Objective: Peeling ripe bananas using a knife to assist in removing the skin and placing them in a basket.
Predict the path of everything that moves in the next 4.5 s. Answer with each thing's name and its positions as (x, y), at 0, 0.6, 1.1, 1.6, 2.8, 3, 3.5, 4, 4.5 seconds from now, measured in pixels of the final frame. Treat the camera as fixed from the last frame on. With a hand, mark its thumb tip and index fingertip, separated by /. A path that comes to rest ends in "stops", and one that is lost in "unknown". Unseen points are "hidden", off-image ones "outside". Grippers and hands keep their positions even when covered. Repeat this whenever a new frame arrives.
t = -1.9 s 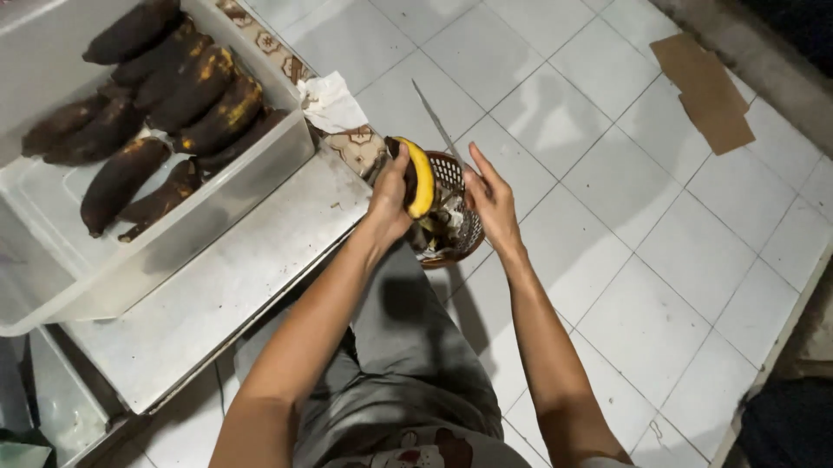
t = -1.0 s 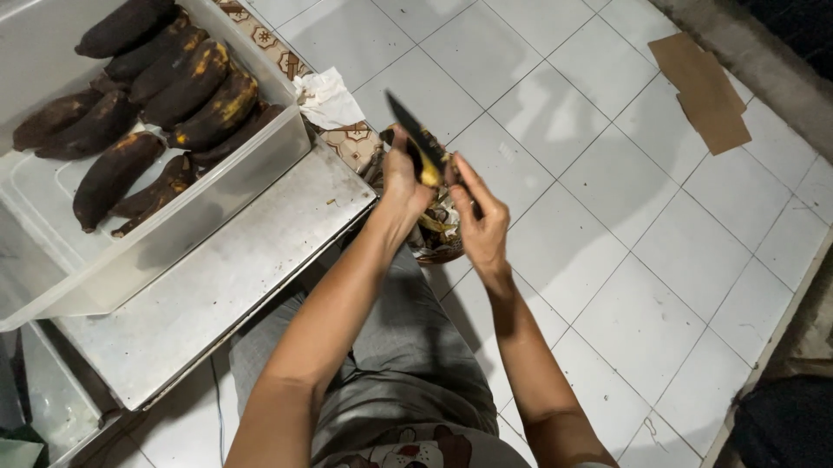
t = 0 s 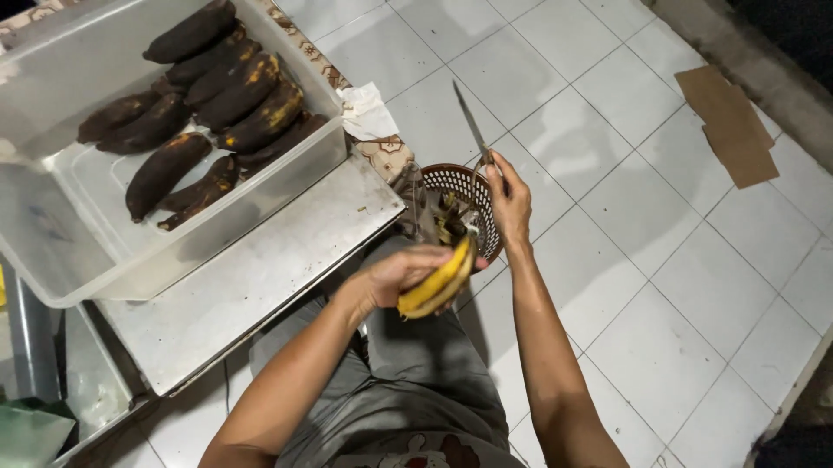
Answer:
peeled yellow banana: (440, 279) (420, 257) (429, 255) (455, 252) (450, 198) (437, 182) (435, 172) (439, 170) (443, 188)
kitchen knife: (479, 140) (476, 172) (479, 166) (508, 191) (530, 182) (499, 193) (448, 200) (451, 200) (478, 193)
left hand: (452, 251)/(468, 260) (430, 228)/(429, 226) (435, 253)/(435, 231) (459, 248)/(468, 233) (439, 190)/(436, 177) (428, 178)/(427, 172) (425, 176)/(424, 167) (433, 187)/(427, 163) (436, 190)/(432, 164)
right hand: (489, 168)/(491, 152) (476, 173)/(478, 168) (488, 184)/(483, 182) (490, 219)/(477, 216) (490, 213)/(489, 208) (470, 219)/(476, 205) (472, 232)/(474, 192) (477, 232)/(474, 198) (493, 224)/(472, 204)

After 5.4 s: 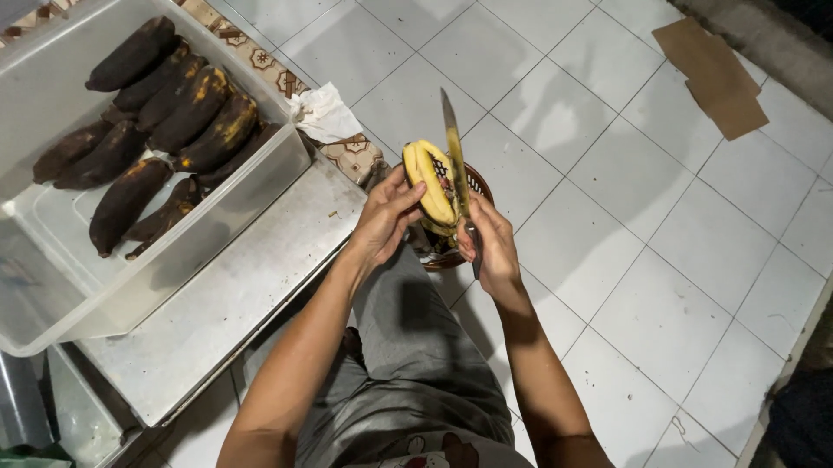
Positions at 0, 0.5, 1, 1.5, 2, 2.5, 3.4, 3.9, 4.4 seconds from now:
peeled yellow banana: (429, 185) (419, 171) (428, 166) (424, 168) (432, 176) (420, 239) (406, 198) (424, 180) (426, 179)
kitchen knife: (459, 177) (474, 169) (470, 170) (472, 165) (479, 161) (464, 143) (442, 166) (431, 165) (428, 165)
left hand: (424, 185)/(422, 157) (405, 157)/(406, 151) (404, 152)/(413, 150) (407, 153)/(411, 154) (430, 160)/(429, 155) (425, 226)/(430, 221) (388, 178)/(403, 177) (419, 176)/(421, 166) (434, 187)/(432, 169)
right hand: (477, 201)/(458, 184) (488, 193)/(465, 189) (480, 197)/(471, 170) (486, 192)/(468, 175) (494, 178)/(475, 175) (478, 163)/(472, 155) (456, 188)/(453, 175) (453, 204)/(446, 178) (447, 207)/(448, 174)

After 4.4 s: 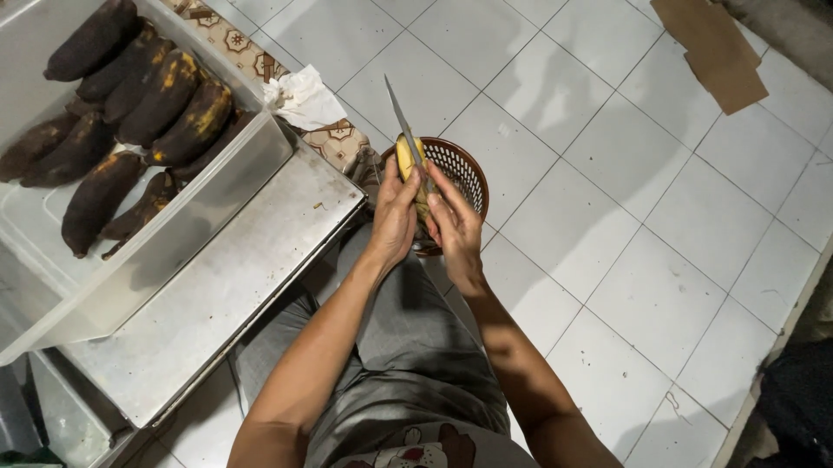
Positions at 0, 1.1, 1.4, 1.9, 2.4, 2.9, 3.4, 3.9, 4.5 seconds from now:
peeled yellow banana: (411, 164) (407, 168) (399, 153) (397, 162) (404, 150) (405, 153) (398, 149) (399, 152) (408, 171)
kitchen knife: (413, 149) (435, 149) (395, 170) (453, 153) (439, 172) (450, 155) (441, 157) (444, 145) (423, 140)
left hand: (420, 172)/(417, 153) (398, 161)/(402, 144) (391, 156)/(400, 138) (385, 141)/(388, 138) (377, 130)/(396, 124) (379, 134)/(403, 126) (366, 129)/(389, 124) (367, 132)/(390, 127) (387, 144)/(409, 141)
right hand: (434, 193)/(434, 158) (449, 189)/(443, 163) (426, 210)/(425, 174) (468, 193)/(459, 165) (452, 208)/(455, 166) (466, 196)/(455, 166) (454, 199)/(449, 163) (458, 187)/(448, 159) (460, 182)/(456, 158)

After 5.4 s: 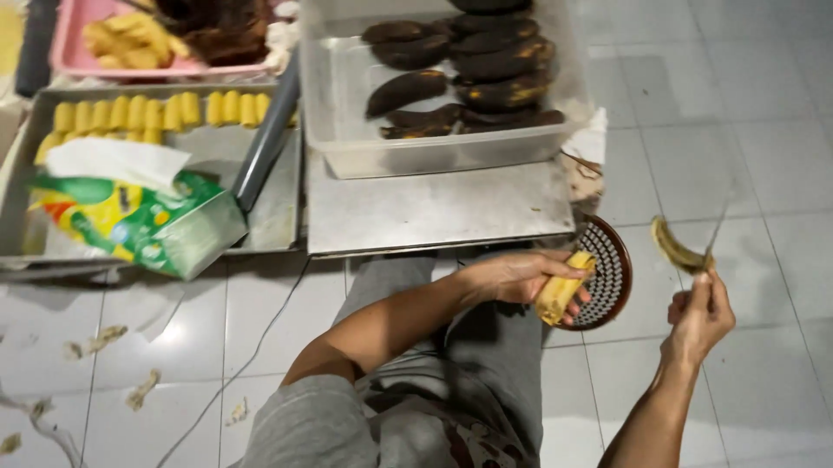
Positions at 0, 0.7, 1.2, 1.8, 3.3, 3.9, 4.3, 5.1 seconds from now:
peeled yellow banana: (564, 287) (411, 151) (274, 117) (331, 144) (377, 173) (382, 180) (381, 184) (303, 170)
kitchen knife: (711, 247) (608, 280) (611, 267) (600, 277) hidden hidden (736, 228) (609, 45)
clear plastic tub of dark bananas: (442, 72) (442, 72) (442, 72) (442, 72) (442, 72) (442, 72) (442, 72) (426, 50)
left hand: (580, 274)/(589, 276) (403, 125)/(425, 104) (249, 99)/(267, 83) (311, 117)/(330, 104) (358, 144)/(379, 128) (365, 149)/(385, 134) (364, 154)/(386, 136) (302, 156)/(281, 106)
right hand: (701, 275)/(703, 263) (609, 281)/(611, 267) (597, 279)/(607, 275) (588, 288)/(594, 284) unknown

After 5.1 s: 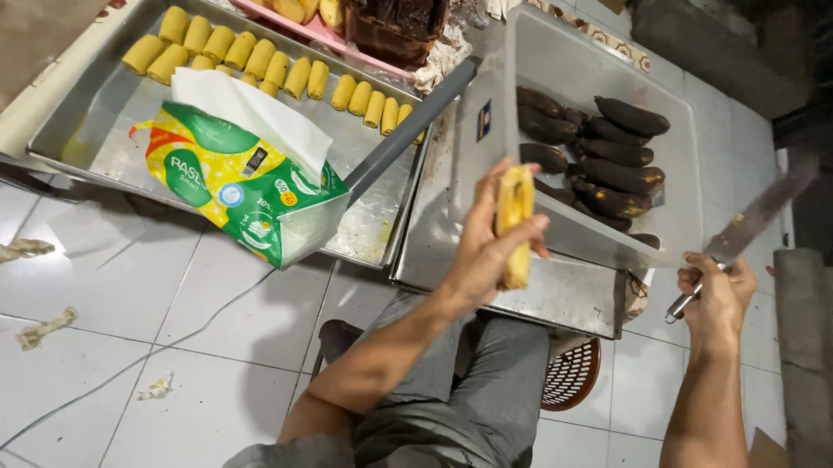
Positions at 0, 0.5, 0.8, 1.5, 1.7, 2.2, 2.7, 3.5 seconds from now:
peeled yellow banana: (514, 226) (515, 324) (496, 298) (419, 161) (427, 151) (192, 153) (191, 103) (416, 60)
kitchen knife: (739, 234) (771, 246) (761, 237) (751, 242) (745, 250) (700, 290) (710, 284) (729, 275)
clear plastic tub of dark bananas: (586, 146) (600, 182) (595, 174) (585, 167) stops
green and yellow tissue pack: (245, 172) (245, 172) (245, 172) (245, 172) (245, 172) (245, 172) (279, 156) (380, 165)
left hand: (542, 224)/(513, 154) (539, 327)/(538, 242) (523, 292)/(536, 236) (433, 142)/(430, 120) (451, 135)/(450, 106) (218, 148)/(189, 107) (212, 109)/(182, 80) (411, 95)/(404, 42)
right hand: (696, 260)/(712, 253) (724, 269)/(741, 243) (716, 266)/(736, 241) (711, 264)/(721, 257) (709, 272)/(721, 261) (697, 271)/(699, 266) (701, 271)/(687, 266) (708, 279)/(692, 272)

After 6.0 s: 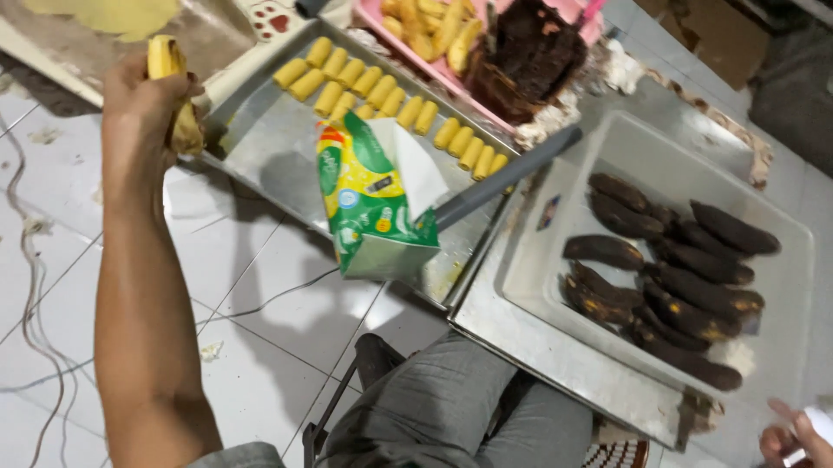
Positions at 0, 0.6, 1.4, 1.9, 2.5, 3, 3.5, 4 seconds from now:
peeled yellow banana: (174, 94) (441, 92) (409, 5) (510, 64) (793, 401) (814, 445) outside outside
kitchen knife: hidden (793, 402) (779, 418) (816, 411) (798, 458) outside outside outside
left hand: (184, 86)/(178, 61) (434, 82)/(440, 68) outside (520, 63)/(519, 47) (826, 402)/(784, 362) outside/(806, 405) outside outside/(825, 450)

